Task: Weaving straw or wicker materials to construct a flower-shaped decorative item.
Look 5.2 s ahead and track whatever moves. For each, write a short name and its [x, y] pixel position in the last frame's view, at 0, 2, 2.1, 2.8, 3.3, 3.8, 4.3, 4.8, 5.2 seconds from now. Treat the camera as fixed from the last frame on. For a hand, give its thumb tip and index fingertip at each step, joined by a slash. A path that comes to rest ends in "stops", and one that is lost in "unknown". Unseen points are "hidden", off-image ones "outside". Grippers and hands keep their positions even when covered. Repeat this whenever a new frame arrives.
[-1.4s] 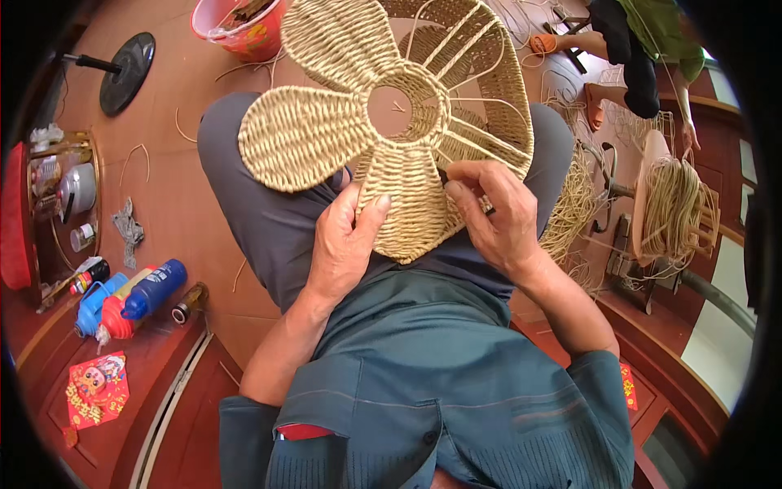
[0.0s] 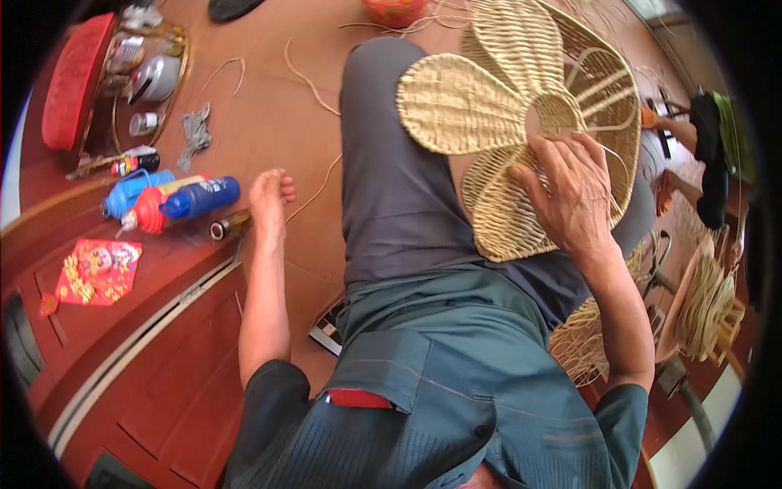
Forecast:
flower-shaped woven straw basket: [538, 128] [597, 103] [599, 101] [573, 103] [569, 102] [578, 101] [569, 114] [539, 85] [570, 86]
left hand: [274, 170]/[283, 171] [312, 120]/[308, 104] [329, 121]/[326, 104] [501, 180]/[493, 144] [507, 145]/[522, 116] [533, 33]/outside [558, 8]/outside outside [443, 9]/outside
right hand: [519, 162]/[536, 145] [603, 80]/[592, 101] [622, 85]/[603, 100] [618, 120]/[599, 115] [583, 93]/[570, 110] [520, 168]/[555, 149] [511, 198]/[533, 178] [621, 178]/[638, 168] [645, 163]/[651, 151]

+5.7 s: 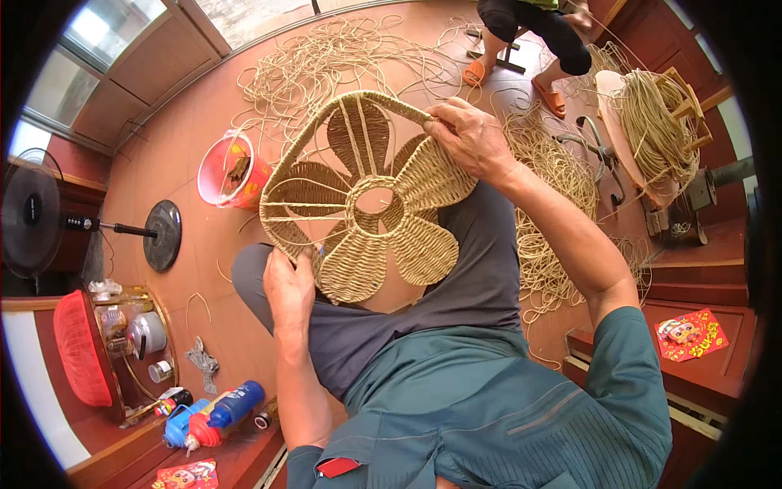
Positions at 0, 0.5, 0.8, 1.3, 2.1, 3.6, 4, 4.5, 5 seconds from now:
flower-shaped woven straw basket: [364, 196] [361, 201] [359, 200] [351, 202] [348, 204] [346, 205] [344, 198] [335, 199] [343, 199]
left hand: [302, 249]/[295, 247] [270, 259]/[264, 244] [265, 262]/[257, 246] [257, 245]/[256, 232] [252, 275]/[235, 257] [237, 266]/[234, 255] [219, 271]/[225, 262] stops
right hand: [429, 122]/[428, 113] [435, 138]/[431, 124] [444, 138]/[442, 122] [411, 125]/[408, 113] [430, 139]/[419, 122] [500, 144]/[498, 136] [508, 237]/[505, 236] [492, 230]/[494, 228] [515, 244]/[515, 243]

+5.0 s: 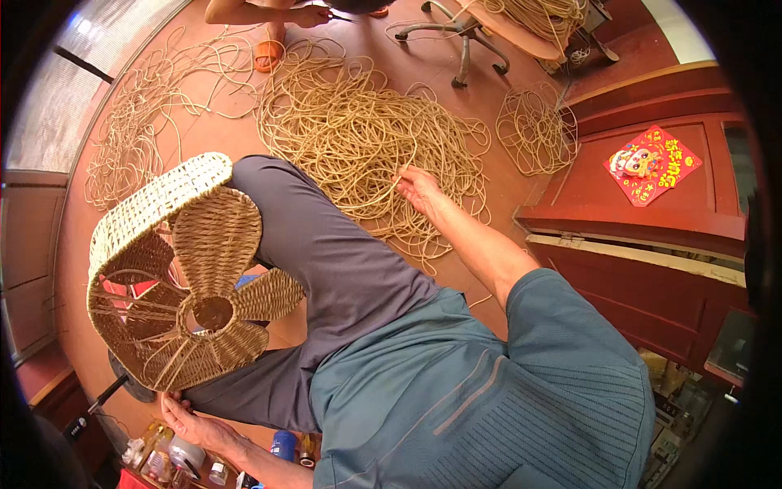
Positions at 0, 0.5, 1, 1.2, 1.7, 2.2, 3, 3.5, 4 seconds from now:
long straw cord: [398, 181] [400, 181] [290, 311] [297, 262] [288, 292] [273, 343] [269, 277] [278, 328] [194, 311]
left hand: [164, 400]/[163, 387] [158, 406]/[157, 386] [163, 397]/[176, 375] [153, 452]/[146, 443] [159, 425]/[150, 419] [280, 349]/[250, 323] [155, 448]/[158, 435] [263, 345]/[240, 312] [167, 427]/[168, 421]
right hand: [400, 168]/[402, 164] [390, 153]/[377, 153] [309, 305]/[307, 290] [371, 118]/[375, 117] [348, 156]/[352, 139] [291, 327]/[274, 300] [309, 200]/[317, 182] [262, 323]/[263, 307] [324, 180]/[341, 170]

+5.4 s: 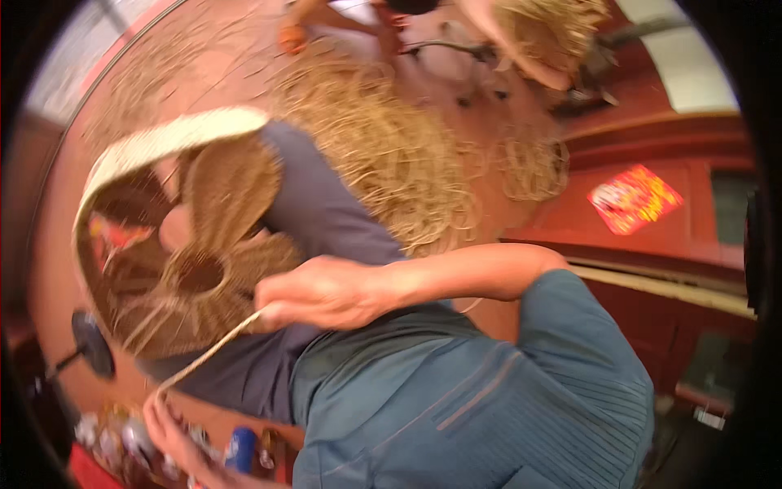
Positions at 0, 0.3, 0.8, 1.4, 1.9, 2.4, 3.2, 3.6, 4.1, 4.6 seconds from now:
long straw cord: [217, 346] [251, 335] [216, 283] [155, 239] [183, 256] [179, 194] [192, 215] [192, 223] [180, 218] [161, 225]
left hand: [154, 397]/[159, 391] [193, 363]/[178, 343] [205, 311]/[198, 301] [154, 263]/[145, 252] [170, 260]/[156, 247] [186, 224]/[175, 212] [197, 237]/[182, 232] [185, 219]/[173, 226] [183, 231]/[179, 234] [167, 249]/[161, 231]
right hand: [268, 318]/[276, 318] [289, 320]/[293, 310] [239, 256]/[247, 247] [184, 225]/[181, 217] [191, 235]/[175, 231] [191, 174]/[186, 165] [211, 199]/[201, 183] [206, 220]/[196, 215] [200, 227]/[192, 216] [188, 235]/[188, 225]

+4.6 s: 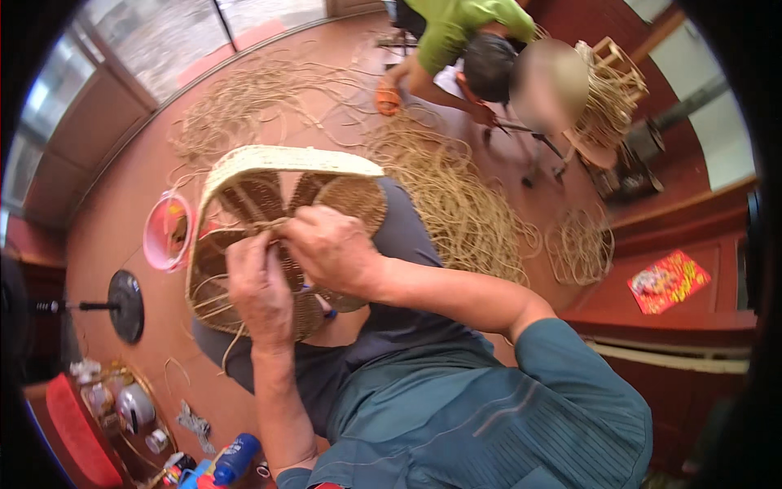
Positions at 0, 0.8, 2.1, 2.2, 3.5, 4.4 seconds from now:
long straw cord: [269, 227] [284, 249] [266, 263] [266, 264] [232, 273] [227, 261]
left hand: [269, 248]/[268, 232] [282, 260]/[280, 251] [248, 295]/[246, 290] [245, 295]/[243, 289] [212, 285]/[207, 285] [236, 262]/[229, 252]
right hand: [291, 244]/[292, 236] [301, 253]/[291, 238] [310, 243]/[299, 237] [310, 244]/[299, 238] [264, 272]/[275, 265] [260, 261]/[216, 217]

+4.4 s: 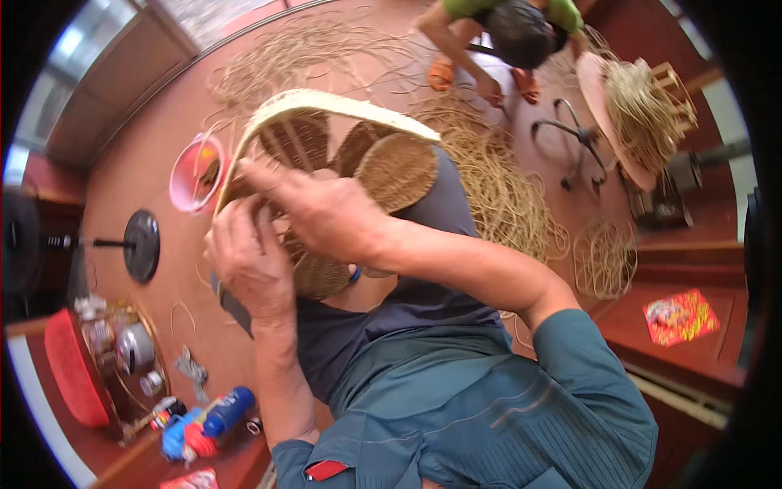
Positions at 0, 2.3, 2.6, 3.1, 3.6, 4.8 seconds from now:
flower-shaped woven straw basket: [320, 189] [316, 195] [316, 195] [304, 205] [328, 189] [314, 193]
long straw cord: [254, 210] [376, 260] [335, 250] [227, 284] [223, 284] [288, 192]
left hand: [264, 212]/[258, 201] [303, 271]/[296, 268] [285, 266]/[277, 267] [148, 347]/[163, 356] [204, 369]/[203, 355] [296, 229]/[292, 210]
right hand: [290, 215]/[250, 162] [642, 143]/[634, 135] [635, 216]/[641, 210] [293, 215]/[292, 206] [304, 206]/[303, 194] [328, 185]/[320, 169]

